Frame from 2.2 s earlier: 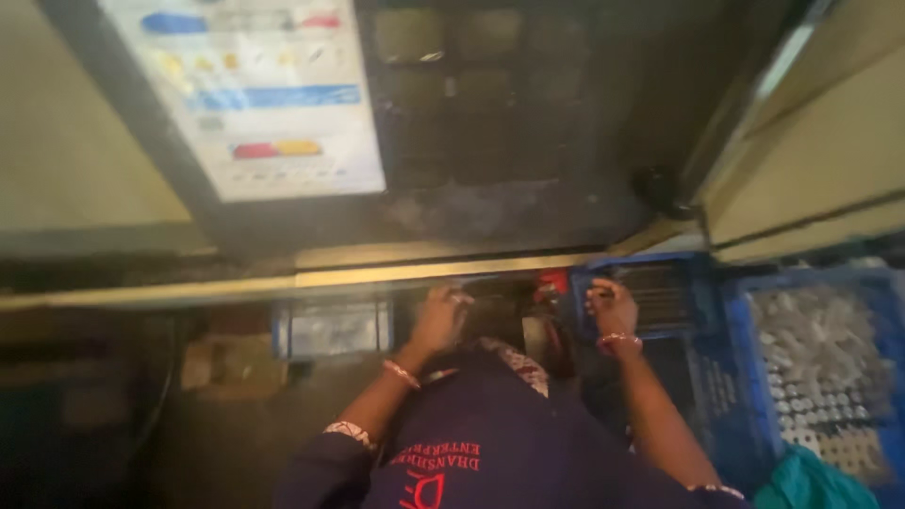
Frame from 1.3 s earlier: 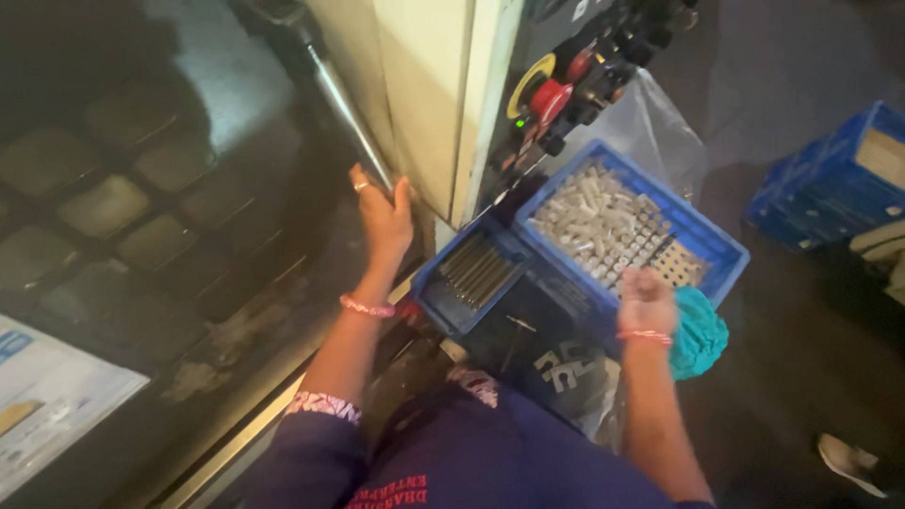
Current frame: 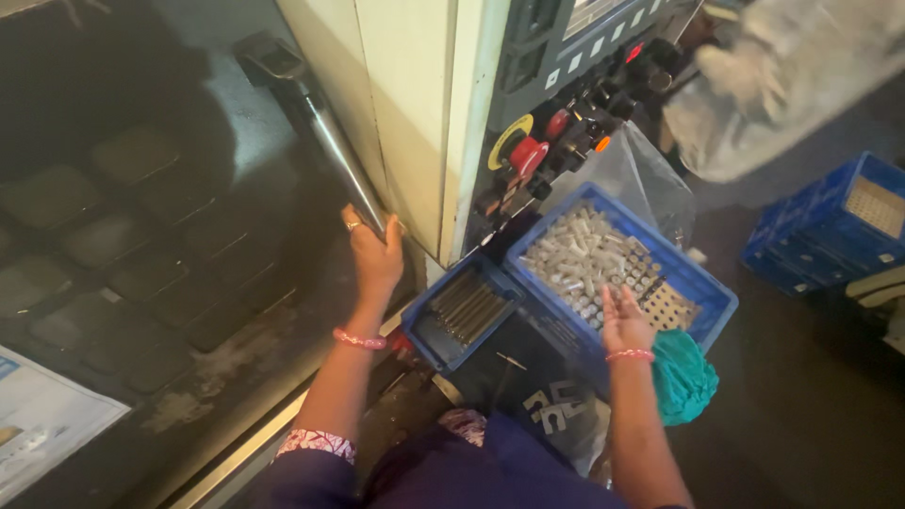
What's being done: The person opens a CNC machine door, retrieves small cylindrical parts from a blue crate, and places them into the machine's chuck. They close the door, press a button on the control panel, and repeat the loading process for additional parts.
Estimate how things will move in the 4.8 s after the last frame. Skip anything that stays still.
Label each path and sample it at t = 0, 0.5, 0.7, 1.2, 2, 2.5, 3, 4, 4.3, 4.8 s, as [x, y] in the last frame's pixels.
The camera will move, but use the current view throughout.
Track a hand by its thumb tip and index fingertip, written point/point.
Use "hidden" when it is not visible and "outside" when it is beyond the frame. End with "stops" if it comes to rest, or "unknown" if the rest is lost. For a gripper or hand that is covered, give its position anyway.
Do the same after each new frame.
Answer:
left hand: [393, 218]/[359, 201] [393, 217]/[354, 199] [392, 218]/[362, 201] [406, 211]/[365, 193] [160, 228]/[96, 189] [170, 231]/[105, 192] [176, 233]/[111, 195] [192, 242]/[136, 203] stops
right hand: [625, 293]/[623, 278] [809, 229]/[808, 218] [835, 137]/[857, 123] [425, 216]/[418, 208] [357, 167]/[339, 155] [370, 167]/[351, 155] [365, 166]/[345, 155] [362, 167]/[346, 158] [361, 167]/[345, 158] [368, 168]/[353, 159]

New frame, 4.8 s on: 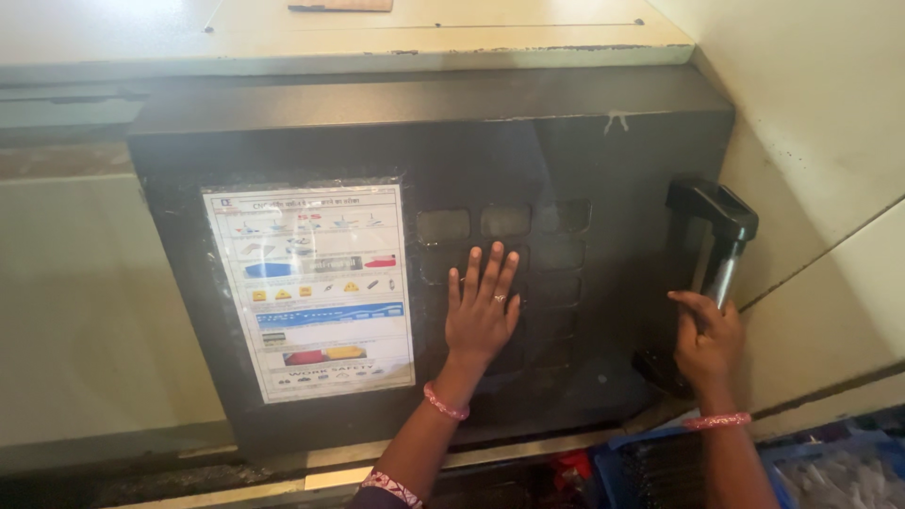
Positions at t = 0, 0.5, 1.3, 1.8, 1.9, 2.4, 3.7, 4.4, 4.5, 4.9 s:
right hand: [684, 309]/[677, 295] [684, 310]/[677, 295] [681, 308]/[675, 296] [673, 302]/[665, 293] [672, 300]/[665, 292] [669, 307]/[666, 291] [662, 312]/[714, 280] [660, 312]/[688, 296] stops

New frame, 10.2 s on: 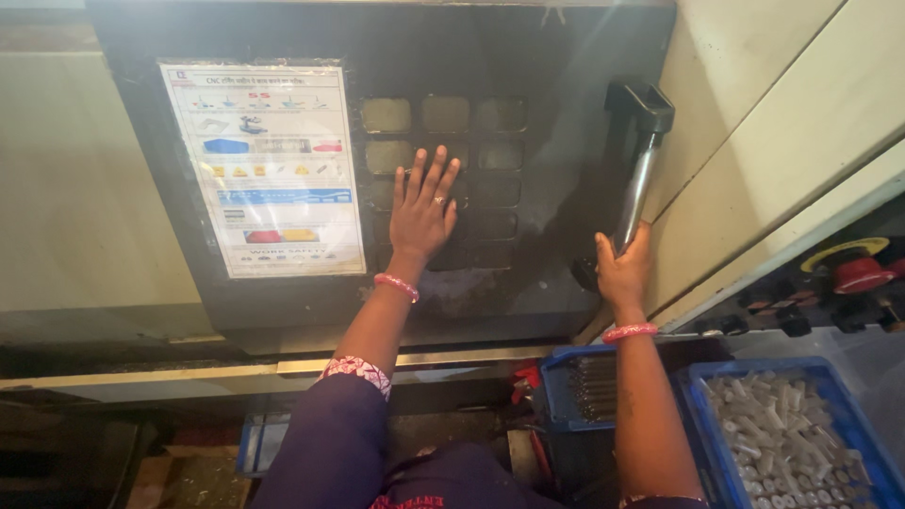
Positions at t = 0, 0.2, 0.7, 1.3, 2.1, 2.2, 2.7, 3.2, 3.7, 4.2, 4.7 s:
dark sliding machine door with handle: [403, 173] [403, 173] [403, 173] [403, 173] [400, 172] [399, 173] [395, 176] [399, 172] [397, 173] [392, 177] [396, 197]
left hand: [453, 204]/[456, 159] [452, 203]/[454, 159] [452, 203]/[453, 159] [453, 202]/[455, 158] [446, 203]/[451, 160] [445, 202]/[450, 159] [617, 231]/[596, 197] [621, 243]/[611, 236] [620, 244]/[609, 243] [592, 244]/[583, 242] [555, 233]/[549, 234]
right hand: [598, 236]/[623, 222] [597, 234]/[623, 221] [597, 233]/[623, 220] [598, 233]/[622, 223] [591, 241]/[616, 227] [589, 248]/[617, 233] [594, 268]/[615, 232] [859, 311]/[861, 309] [822, 320]/[831, 323] [840, 317]/[848, 324] outside

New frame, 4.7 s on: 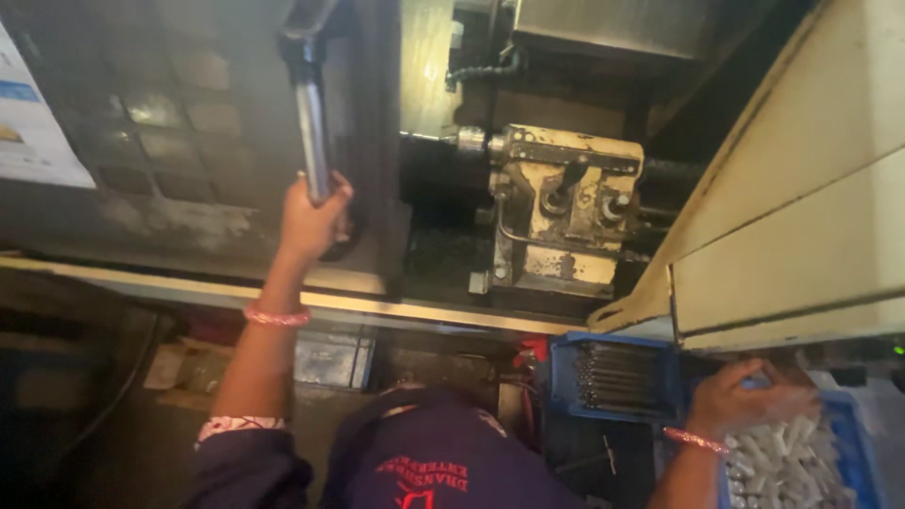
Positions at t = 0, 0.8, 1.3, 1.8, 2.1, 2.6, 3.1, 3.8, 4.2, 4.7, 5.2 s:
shiny machined shaft with cross clamp: [427, 137] [427, 137] [430, 166] [419, 179] [438, 248] [560, 392] [590, 467] [612, 469] stops
dark metal shaft with cross clamp: [585, 460] [585, 460] [585, 460] [585, 460] [585, 460] [590, 460] [615, 503] [552, 298] [429, 181] [430, 164] [431, 162]
left hand: [346, 189]/[341, 188] [440, 202]/[431, 170] [413, 153]/[417, 150] [408, 171]/[404, 165] [436, 241]/[436, 235] [548, 400]/[548, 396] [576, 481]/[580, 467] [539, 317]/[552, 313] [457, 190]/[454, 182] [456, 156]/[448, 154] [454, 152]/[444, 154]
right hand: [751, 365]/[790, 375] [815, 409]/[849, 410] unknown

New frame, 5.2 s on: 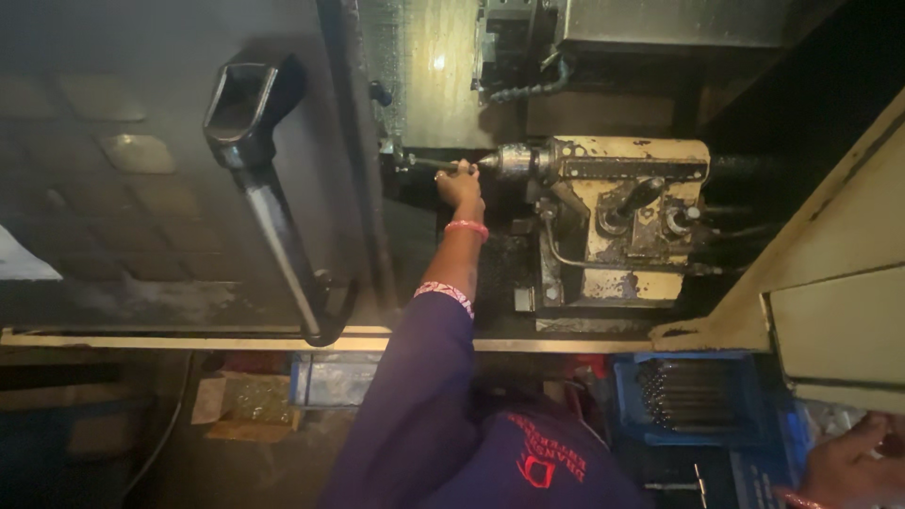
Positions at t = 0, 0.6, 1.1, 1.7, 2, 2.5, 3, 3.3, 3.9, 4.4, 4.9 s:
dark sliding machine door with handle: [99, 170] [99, 170] [99, 170] [99, 170] [99, 170] [94, 160] [138, 156] [203, 155] [321, 179] [383, 178] [410, 153]
shiny machined shaft with cross clamp: [676, 486] [676, 486] [676, 486] [676, 486] [676, 486] [676, 486] [676, 486] [676, 486] [653, 485] [649, 488] [646, 482]
left hand: [463, 148]/[452, 151] [450, 140]/[450, 138] [451, 139]/[450, 136] [456, 139]/[450, 138] [454, 162]/[438, 140] [252, 230]/[282, 175] [355, 238]/[354, 204] [427, 249]/[423, 221] [545, 299]/[537, 264] [609, 322]/[607, 279] [677, 316]/[673, 287]
right hand: [872, 435]/[873, 428] [873, 435]/[877, 423] [881, 441]/[890, 434] [874, 443]/[880, 434] [862, 421]/[869, 417] [840, 391]/[843, 391] [795, 396]/[810, 385] [701, 428]/[707, 418] [649, 471]/[670, 465] [648, 478]/[673, 486] [637, 458]/[661, 468]

